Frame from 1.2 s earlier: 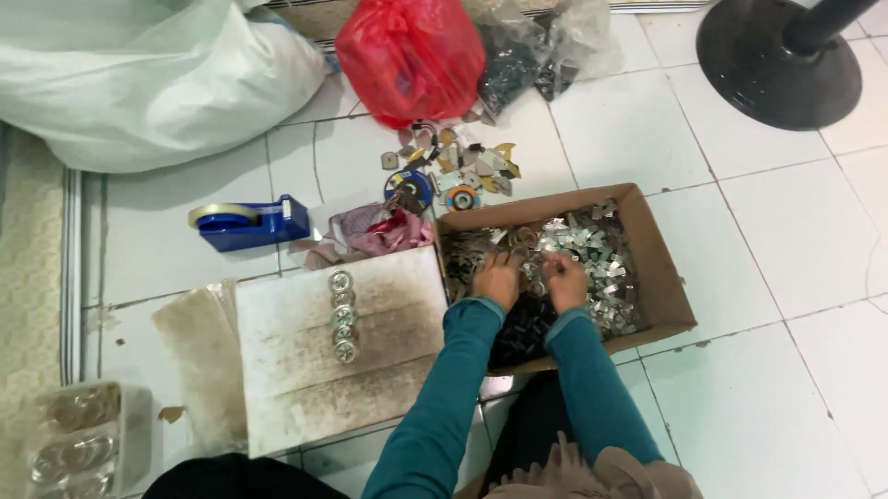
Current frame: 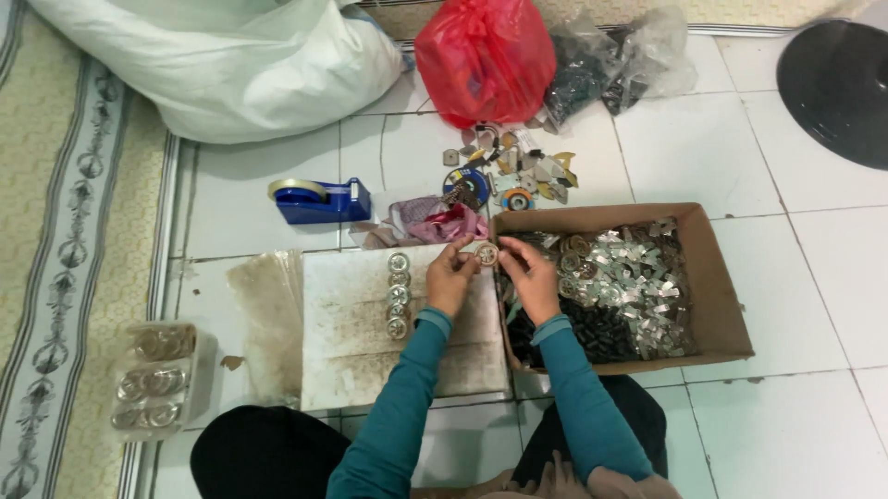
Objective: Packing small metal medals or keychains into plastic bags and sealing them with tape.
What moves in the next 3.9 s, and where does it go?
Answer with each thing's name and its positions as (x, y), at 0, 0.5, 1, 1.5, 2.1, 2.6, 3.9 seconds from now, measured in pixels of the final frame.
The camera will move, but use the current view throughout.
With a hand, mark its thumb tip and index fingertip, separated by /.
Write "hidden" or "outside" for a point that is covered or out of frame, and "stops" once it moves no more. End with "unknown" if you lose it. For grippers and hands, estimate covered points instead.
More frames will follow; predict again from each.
round metal medal: (486, 254) (406, 267) (411, 266) stops
round metal medal: hidden hidden hidden hidden (564, 278) (441, 276) (423, 285)
left hand: (475, 260)/(469, 237) (408, 277)/(401, 261) (417, 272)/(414, 256) (558, 283)/(558, 273) (557, 264)/(556, 267) (437, 269)/(425, 275) (506, 269)/(509, 262)
right hand: (501, 256)/(500, 240) (416, 268)/(415, 256) (429, 256)/(433, 243) (580, 274)/(586, 264) (569, 279)/(576, 272) (452, 281)/(454, 277) (548, 267)/(536, 254)

